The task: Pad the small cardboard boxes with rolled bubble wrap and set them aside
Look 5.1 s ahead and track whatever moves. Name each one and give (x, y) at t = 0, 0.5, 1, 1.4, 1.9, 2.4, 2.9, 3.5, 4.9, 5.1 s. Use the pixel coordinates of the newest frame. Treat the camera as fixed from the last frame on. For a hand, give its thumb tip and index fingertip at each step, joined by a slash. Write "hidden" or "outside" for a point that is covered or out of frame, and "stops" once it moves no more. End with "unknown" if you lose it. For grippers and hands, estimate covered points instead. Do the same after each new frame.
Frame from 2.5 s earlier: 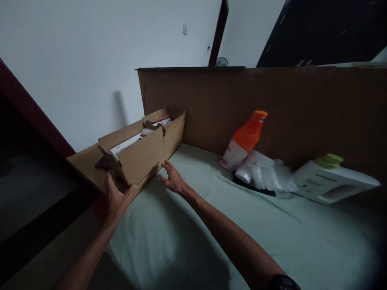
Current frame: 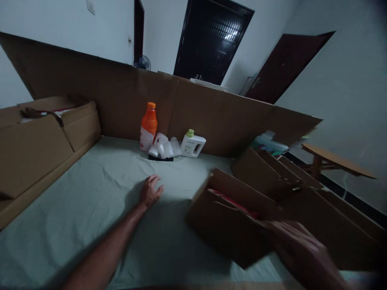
small cardboard box with red packet: hidden (194, 193) (199, 177) (199, 164) (197, 164) stops
bubble wrap strip: hidden hidden hidden hidden hidden (165, 140) (141, 178) (169, 209) (159, 213) (171, 212)
left hand: (161, 185)/(162, 179) (157, 183)/(159, 178) (167, 172)/(170, 175) (168, 169)/(171, 169) (161, 162)/(163, 158) (163, 137)/(164, 138) (130, 186)/(137, 180) (157, 210)/(156, 195) (119, 212)/(118, 197) (147, 194)/(146, 177)

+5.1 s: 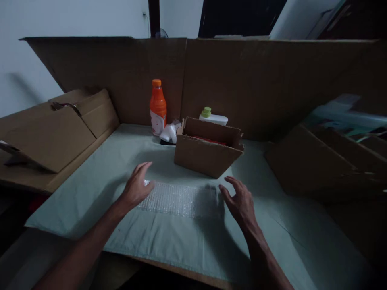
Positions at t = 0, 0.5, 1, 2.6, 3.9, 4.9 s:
small cardboard box with red packet: (207, 148) (195, 157) (178, 142) (193, 142) stops
bubble wrap strip: (178, 200) (178, 200) (178, 200) (178, 200) (169, 232) (173, 206)
left hand: (151, 179)/(151, 163) (173, 173)/(171, 163) (158, 170)/(152, 152) (166, 162)/(164, 146) (147, 184)/(154, 179) (156, 226)/(161, 205)
right hand: (219, 186)/(221, 179) (210, 178)/(210, 176) (197, 169)/(200, 158) (211, 161)/(217, 150) (201, 282)/(193, 251) (185, 260)/(184, 240)

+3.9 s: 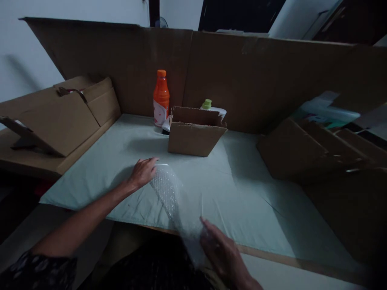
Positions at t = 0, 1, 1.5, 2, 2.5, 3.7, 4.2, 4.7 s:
bubble wrap strip: (175, 205) (178, 186) (175, 184) (178, 188) (176, 191) (167, 204) (195, 205) (219, 127)
left hand: (154, 168)/(160, 163) (164, 202)/(167, 186) (167, 211)/(169, 192) (167, 203)/(170, 193) (164, 206)/(170, 195) (163, 205)/(162, 192) (179, 183)/(180, 169) (177, 145)/(182, 139)
right hand: (203, 239)/(196, 218) (190, 224)/(190, 209) (185, 214)/(178, 210) (187, 214)/(184, 204) (184, 212)/(181, 202) (177, 212)/(173, 205) (202, 206)/(200, 209) (223, 128)/(228, 128)

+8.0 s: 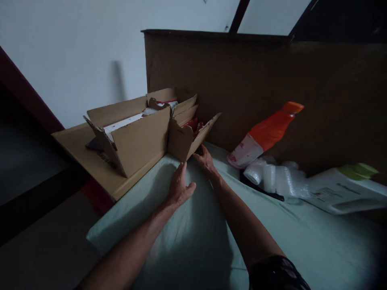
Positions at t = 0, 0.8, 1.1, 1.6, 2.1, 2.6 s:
left hand: (192, 183)/(186, 162) (188, 181)/(181, 163) (187, 182)/(182, 163) (197, 196)/(197, 185) (228, 287)/(225, 262) outside/(234, 272)

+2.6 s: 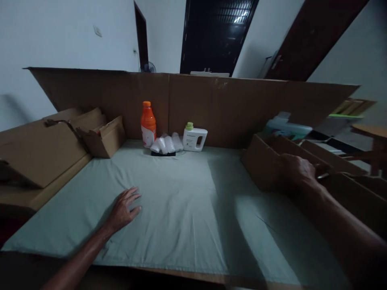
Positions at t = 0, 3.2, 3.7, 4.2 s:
small cardboard box with shiny snack packets: hidden (202, 164) (199, 166) (195, 169)
left hand: (138, 205)/(141, 197) (163, 181)/(160, 166) (154, 156)/(156, 153) unknown

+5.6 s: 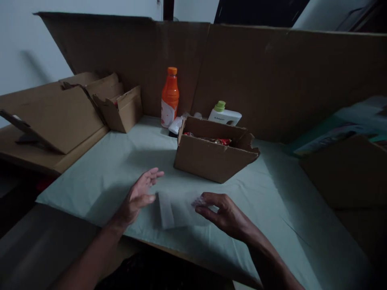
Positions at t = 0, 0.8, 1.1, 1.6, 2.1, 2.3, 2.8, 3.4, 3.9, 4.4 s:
bubble wrap strip: (180, 209) (180, 218) (183, 210) (184, 196) (184, 205) (184, 205) (181, 213) (179, 212) (176, 210) (184, 226)
left hand: (156, 200)/(161, 173) (166, 244)/(164, 219) (169, 233)/(172, 228) (164, 231)/(179, 223) (170, 225)/(182, 225) (172, 219)/(181, 213) (168, 227)/(178, 218) (168, 215)/(174, 207) (164, 217)/(160, 201) (172, 222)/(172, 199)
right hand: (192, 207)/(195, 212) (195, 183)/(193, 172) (199, 250)/(186, 224) (191, 218)/(187, 206) (189, 236)/(183, 223) (192, 230)/(189, 218) (191, 235)/(186, 227) (190, 224)/(187, 213) (186, 216)/(182, 211) (195, 229)/(194, 212)

